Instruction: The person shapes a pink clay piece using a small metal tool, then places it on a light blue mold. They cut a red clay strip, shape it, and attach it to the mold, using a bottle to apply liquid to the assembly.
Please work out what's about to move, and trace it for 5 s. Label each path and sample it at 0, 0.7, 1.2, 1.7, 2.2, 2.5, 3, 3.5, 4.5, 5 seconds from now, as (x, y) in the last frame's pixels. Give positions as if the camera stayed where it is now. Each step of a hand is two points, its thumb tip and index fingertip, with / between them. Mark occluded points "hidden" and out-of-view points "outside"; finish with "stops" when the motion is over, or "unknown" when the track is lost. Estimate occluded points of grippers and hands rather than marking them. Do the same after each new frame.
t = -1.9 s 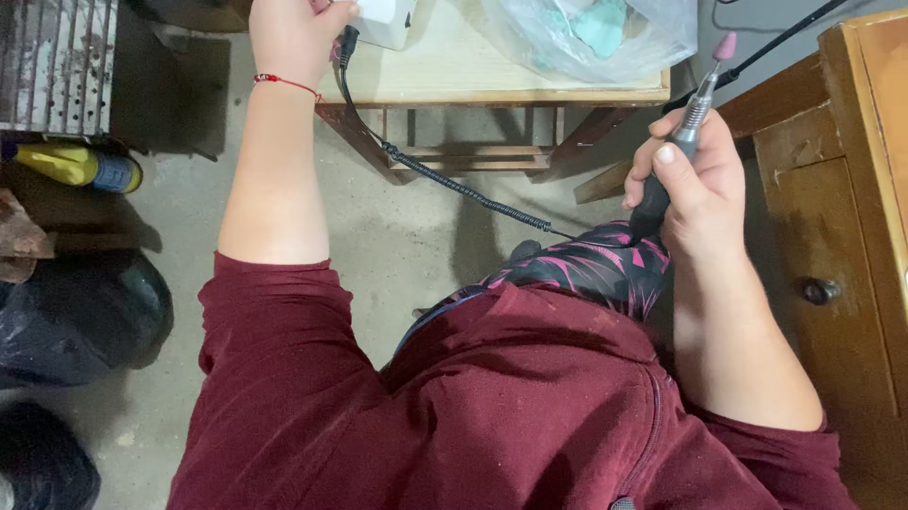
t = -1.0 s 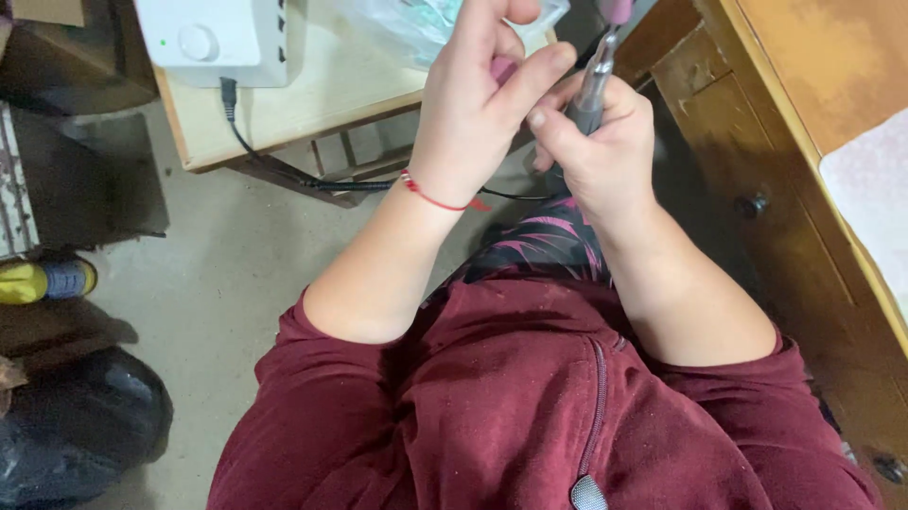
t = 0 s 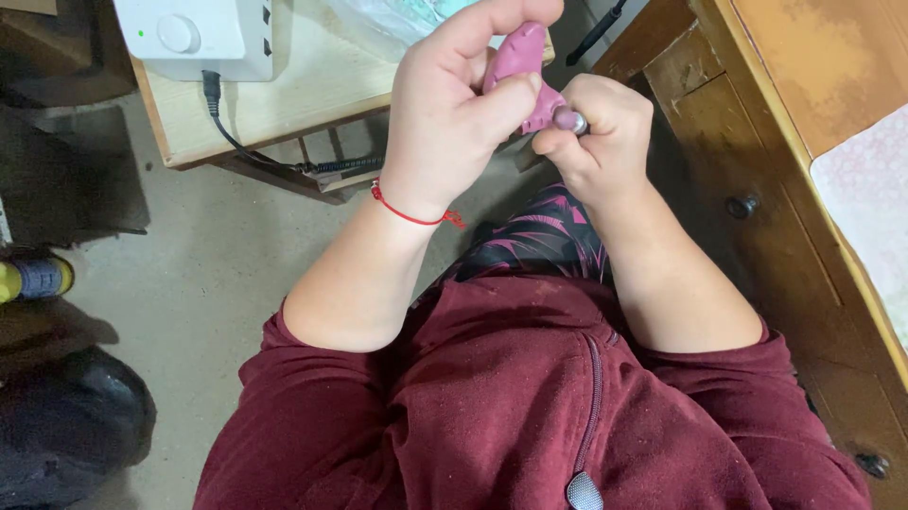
corded rotary tool with pink grinding tip: (576, 123) (583, 122) (585, 123) (590, 122) (576, 125) (575, 126) (604, 119) (604, 109) (600, 106) (649, 133)
pink denture-shaped piece: (522, 71) (532, 73) (539, 73) (546, 73) (554, 83) (552, 89) (563, 111) (561, 104) (561, 113) (571, 100)
left hand: (522, 88)/(551, 15) (530, 91)/(564, 18) (532, 87)/(568, 19) (545, 86)/(576, 15) (554, 101)/(560, 48) (546, 107)/(561, 66) (557, 121)/(579, 83) (556, 116)/(578, 78) (559, 125)/(582, 86) (559, 108)/(552, 98)
right hand: (543, 146)/(580, 139) (544, 133)/(584, 136) (560, 124)/(566, 145) (561, 129)/(576, 148) (539, 145)/(555, 152) (541, 156)/(548, 151) (584, 137)/(555, 137) (583, 126)/(543, 117) (578, 124)/(566, 139) (577, 129)/(587, 113)

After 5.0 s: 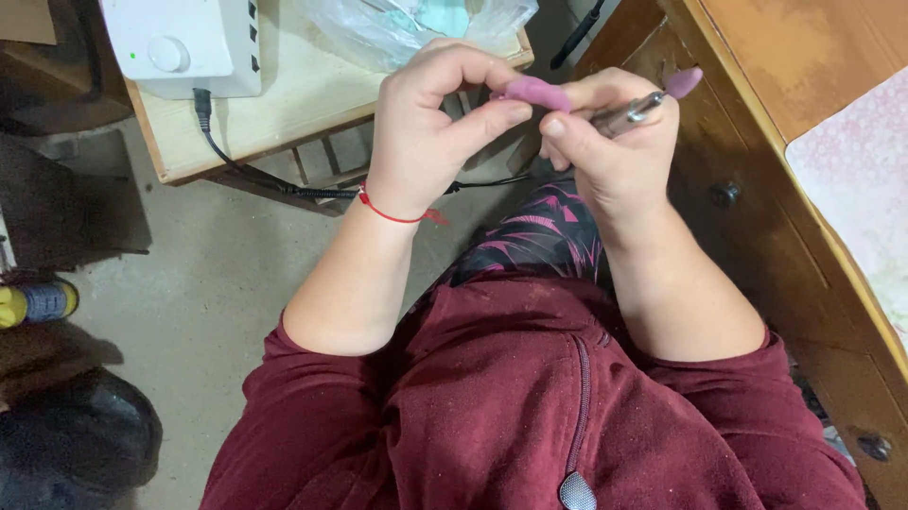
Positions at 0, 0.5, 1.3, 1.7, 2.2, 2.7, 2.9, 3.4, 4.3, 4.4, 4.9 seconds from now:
corded rotary tool with pink grinding tip: (613, 122) (583, 129) (584, 130) (573, 124) (612, 128) (568, 133) (573, 132) (571, 138) (571, 141) (572, 142) (580, 143)
pink denture-shaped piece: (536, 93) (544, 102) (543, 107) (543, 118) (514, 117) (501, 107) (499, 107) (503, 116) (514, 134) (515, 136) (520, 139)
left hand: (525, 102)/(517, 93) (532, 108)/(513, 94) (534, 109)/(514, 121) (538, 119)/(517, 124) (530, 104)/(517, 108) (515, 95)/(502, 93) (512, 97)/(499, 97) (518, 106)/(505, 107) (515, 129)/(528, 98) (517, 132)/(535, 96) (520, 131)/(551, 75)
right hand: (544, 121)/(554, 106) (549, 149)/(558, 143) (551, 152)/(574, 141) (548, 164)/(560, 149) (538, 142)/(549, 126) (527, 136)/(580, 158) (530, 138)/(529, 135) (525, 150)/(560, 166) (535, 161)/(510, 157) (535, 160)/(533, 164) (534, 172)/(578, 161)

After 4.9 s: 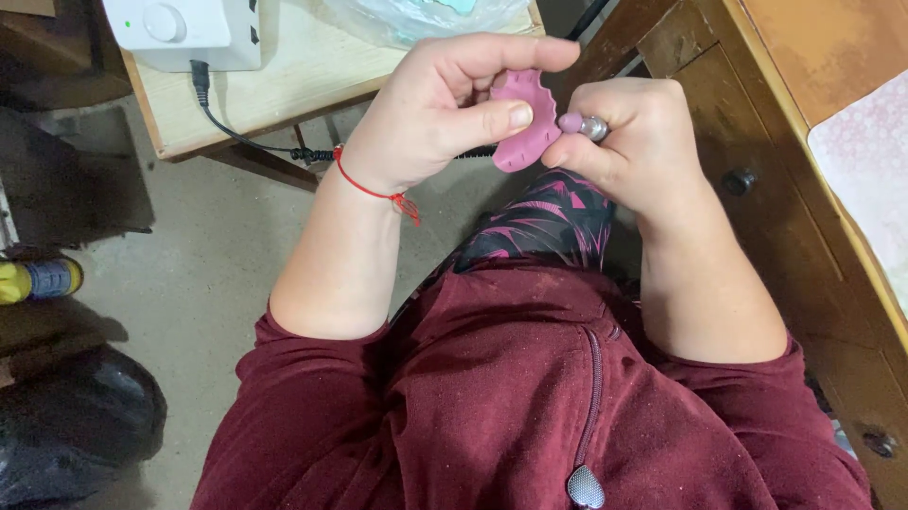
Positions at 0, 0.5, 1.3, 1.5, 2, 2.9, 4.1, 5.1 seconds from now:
corded rotary tool with pink grinding tip: (593, 127) (599, 132) (605, 133) (608, 132) (598, 138) (607, 132) (613, 143) hidden
pink denture-shaped piece: (531, 120) (540, 123) (542, 133) (539, 140) (536, 156) (564, 114) (589, 133) (596, 132)
left hand: (531, 112)/(566, 52) (543, 112)/(562, 43) (550, 127)/(561, 53) (546, 131)/(558, 59) (546, 153)/(568, 70) (555, 98)/(564, 101) (583, 117)/(588, 111) (591, 112)/(599, 103)
right hand: (544, 157)/(589, 147) (551, 165)/(608, 149) (559, 178)/(603, 146) (554, 187)/(595, 140) (550, 205)/(589, 147) (567, 171)/(604, 143) (582, 173)/(576, 149) (594, 155)/(575, 170)

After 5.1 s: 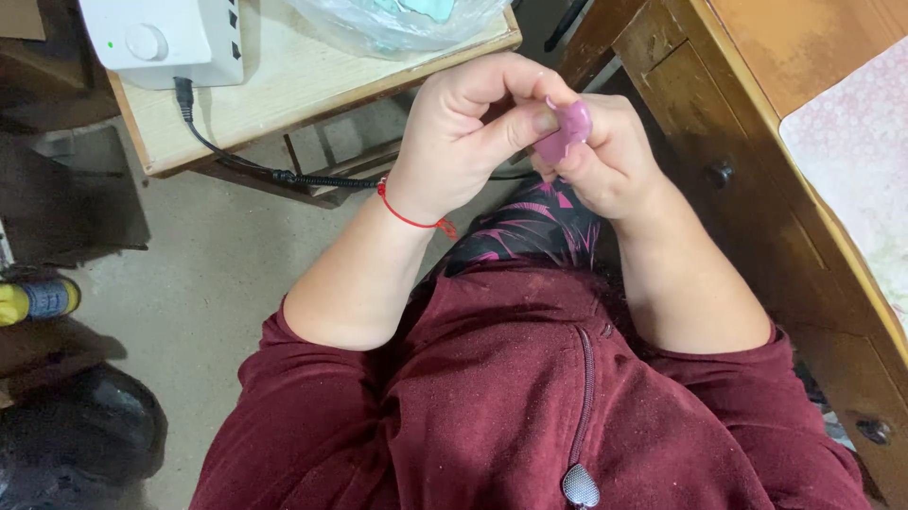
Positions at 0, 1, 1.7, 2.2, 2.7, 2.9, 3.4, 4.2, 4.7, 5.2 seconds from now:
pink denture-shaped piece: (563, 132) (568, 150) (563, 163) (555, 157) (530, 158) (530, 156) (533, 151) (535, 141) (530, 145) (530, 137)
left hand: (557, 113)/(564, 103) (563, 129)/(579, 116) (570, 147)/(579, 131) (566, 133)/(578, 132) (548, 138)/(540, 154) (555, 135)/(544, 152) (553, 129)/(564, 142) (560, 113)/(559, 125) (532, 126)/(551, 122) (540, 114)/(532, 101)
right hand: (564, 154)/(551, 170) (593, 167)/(563, 156) (578, 188)/(561, 169) (574, 181)/(601, 158) (560, 195)/(594, 158) (558, 189)/(596, 153) (552, 184)/(610, 149) (557, 170)/(599, 145) (542, 171)/(601, 147) (559, 164)/(584, 141)

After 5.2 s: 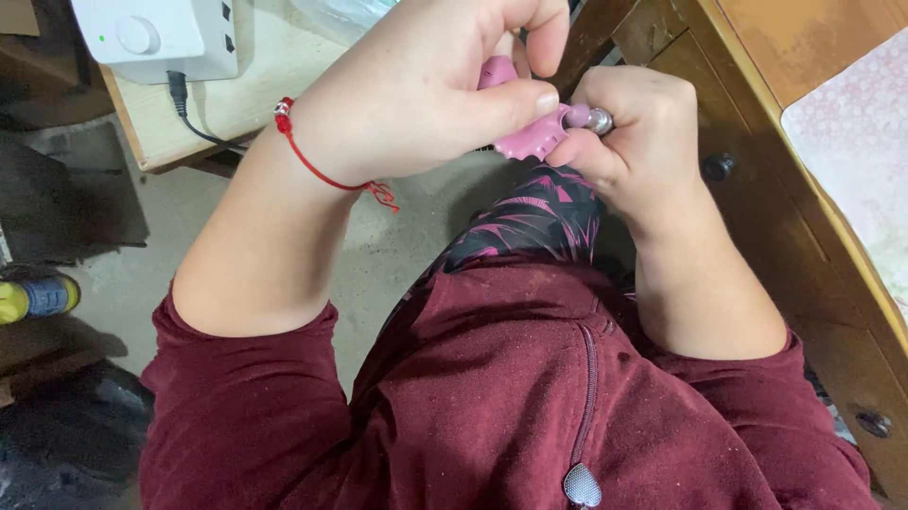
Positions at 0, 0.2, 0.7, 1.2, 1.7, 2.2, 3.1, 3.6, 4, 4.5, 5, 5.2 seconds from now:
corded rotary tool with pink grinding tip: (597, 120) (599, 119) (618, 99) (630, 117) (583, 128) (579, 135) (574, 143) (634, 91) (612, 105) (585, 136) (590, 128) (593, 126)
pink denture-shaped piece: (528, 129) (528, 128) (534, 80) (535, 118) (529, 96) (525, 131) (520, 140) (536, 62) (538, 76) (519, 114) (531, 97) (531, 94)
left hand: (538, 105)/(529, 92) (538, 106)/(521, 85) (530, 40)/(535, 27) (522, 76)/(534, 103) (531, 83)/(513, 116) (537, 69)/(524, 127) (529, 112)/(526, 118) (544, 74)/(545, 52) (544, 66)/(547, 54) (537, 100)/(533, 110) (546, 82)/(545, 94) (545, 83)/(544, 91)
right hand: (557, 157)/(583, 133) (558, 157)/(587, 133) (581, 111)/(582, 129) (542, 132)/(568, 90) (522, 157)/(587, 143) (517, 164)/(594, 148) (504, 181)/(594, 147) (583, 118)/(603, 121) (572, 120)/(587, 129) (545, 178)/(579, 147) (533, 166)/(581, 139) (534, 158)/(586, 141)

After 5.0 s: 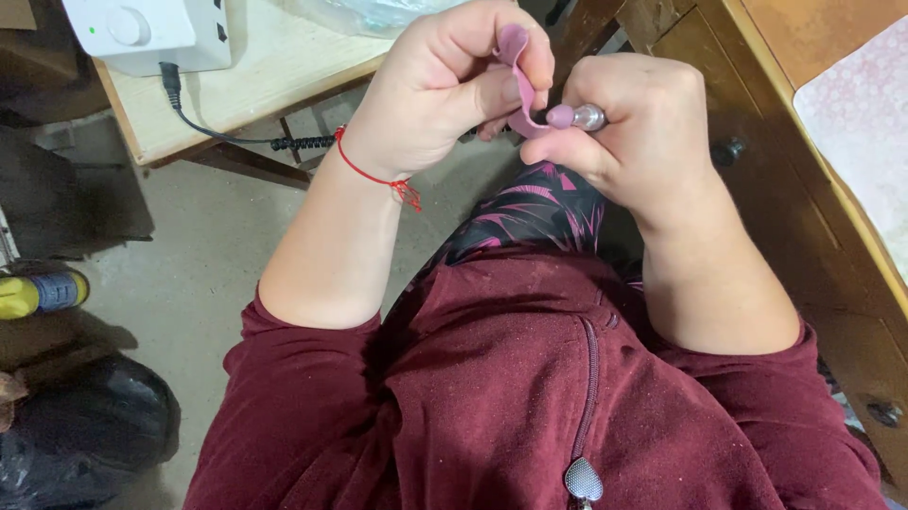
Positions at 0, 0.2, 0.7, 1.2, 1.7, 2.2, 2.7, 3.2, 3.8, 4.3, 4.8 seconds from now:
corded rotary tool with pink grinding tip: (587, 118) (590, 115) (589, 109) (583, 110) (598, 84) (604, 111) (601, 116) (601, 112) (592, 101) (601, 96) (601, 106)
pink denture-shaped piece: (522, 88) (523, 84) (518, 86) (515, 90) (522, 76) (530, 122) (527, 121) (533, 98) (527, 78) (520, 79) (550, 88)
left hand: (537, 72)/(537, 84) (537, 72)/(537, 81) (531, 82)/(538, 78) (529, 86)/(536, 82) (538, 82)/(534, 59) (551, 123)/(552, 118) (550, 124)/(550, 116) (538, 106)/(480, 129) (537, 94)/(494, 127) (521, 79)/(486, 123) (542, 99)/(540, 118)
right hand: (528, 159)/(579, 129) (528, 150)/(584, 131) (527, 146)/(599, 125) (522, 149)/(601, 121) (575, 102)/(590, 113) (566, 158)/(595, 126) (557, 168)/(600, 125) (553, 146)/(602, 117) (538, 128)/(616, 114) (524, 128)/(623, 107) (550, 130)/(614, 109)

